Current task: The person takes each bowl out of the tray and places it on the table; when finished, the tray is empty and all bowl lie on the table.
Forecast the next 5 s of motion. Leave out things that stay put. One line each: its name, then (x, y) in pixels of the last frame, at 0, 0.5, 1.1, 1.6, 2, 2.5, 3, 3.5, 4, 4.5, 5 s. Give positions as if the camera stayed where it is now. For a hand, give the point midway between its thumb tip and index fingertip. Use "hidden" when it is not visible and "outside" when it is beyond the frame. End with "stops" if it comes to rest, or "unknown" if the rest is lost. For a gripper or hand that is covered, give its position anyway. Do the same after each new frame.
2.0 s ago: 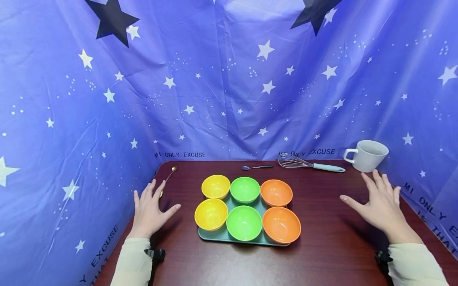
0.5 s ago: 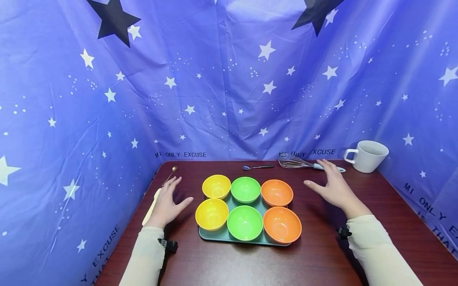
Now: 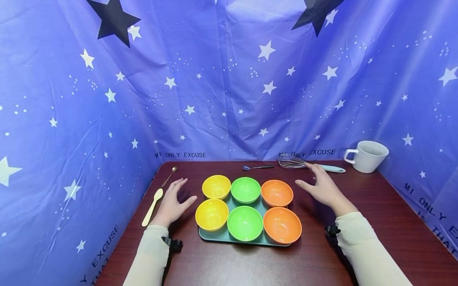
orange bowl: (277, 194) (277, 194) (277, 194) (277, 194) (277, 194) (278, 193) (287, 189) (296, 191) (298, 194) stops
left hand: (194, 189) (199, 188) (204, 188) stops
right hand: (305, 172) (296, 180) (293, 186) (291, 188) (291, 188) (292, 186) (301, 183) (310, 185) (313, 188) stops

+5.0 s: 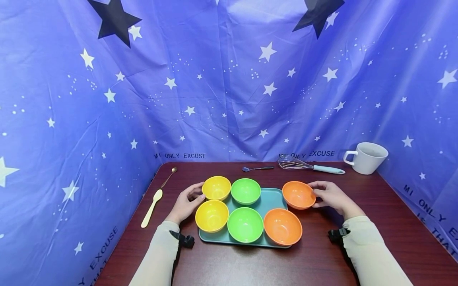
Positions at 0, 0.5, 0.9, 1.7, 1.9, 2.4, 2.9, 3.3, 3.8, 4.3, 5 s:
green bowl: (245, 192) (245, 192) (245, 192) (245, 192) (245, 192) (245, 192) (246, 192) (246, 192) (246, 191) (246, 190) (250, 180)
right hand: (314, 190) (316, 182) (307, 174) (277, 170) (272, 171) (262, 178) (259, 184) (258, 186) (258, 186) (259, 184) (263, 173)

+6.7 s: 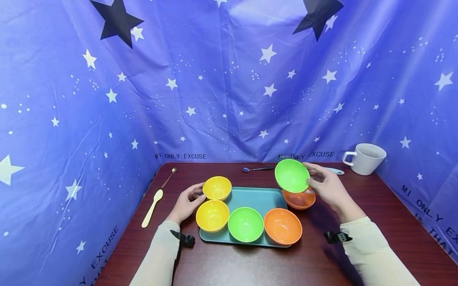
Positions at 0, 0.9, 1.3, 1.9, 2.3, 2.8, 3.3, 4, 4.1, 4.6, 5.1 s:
green bowl: (293, 176) (317, 182) (328, 183) (334, 188) (334, 192) (334, 196) stops
right hand: (310, 172) (335, 181) (345, 183) (351, 187) (350, 192) (349, 195) (350, 196) (349, 198) (349, 198) (351, 197) (355, 186)

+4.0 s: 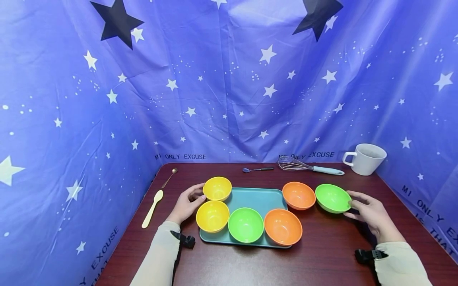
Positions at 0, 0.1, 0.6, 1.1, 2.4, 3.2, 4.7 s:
left hand: (208, 191) (208, 191) (208, 191) (208, 192) (204, 190) (203, 209) (205, 218)
right hand: (350, 198) (350, 198) (351, 197) (355, 186) (295, 167) (268, 164) (231, 172)

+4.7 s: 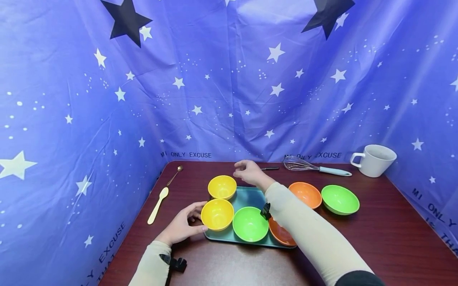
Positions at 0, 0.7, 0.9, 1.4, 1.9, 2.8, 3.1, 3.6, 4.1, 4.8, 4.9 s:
yellow bowl: (223, 188) (222, 188) (222, 188) (222, 188) (223, 187) (226, 173) (233, 170) (249, 170) (270, 173) (311, 180) (316, 182)
right hand: (237, 170) (235, 178) (235, 179) (235, 182) (235, 183) (239, 169) (246, 165) (263, 165) (286, 170) (329, 179) (334, 180)

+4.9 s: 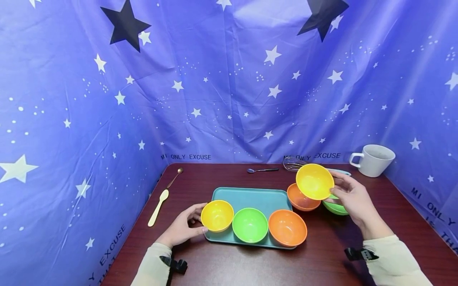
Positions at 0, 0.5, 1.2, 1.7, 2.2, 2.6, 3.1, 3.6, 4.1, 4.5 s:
yellow bowl: (315, 182) (343, 181) (370, 188) (379, 197) (378, 202) stops
right hand: (332, 180) (362, 183) (390, 192) (400, 200) (400, 205) (407, 208) (405, 205) (407, 205) (405, 195) (380, 187)

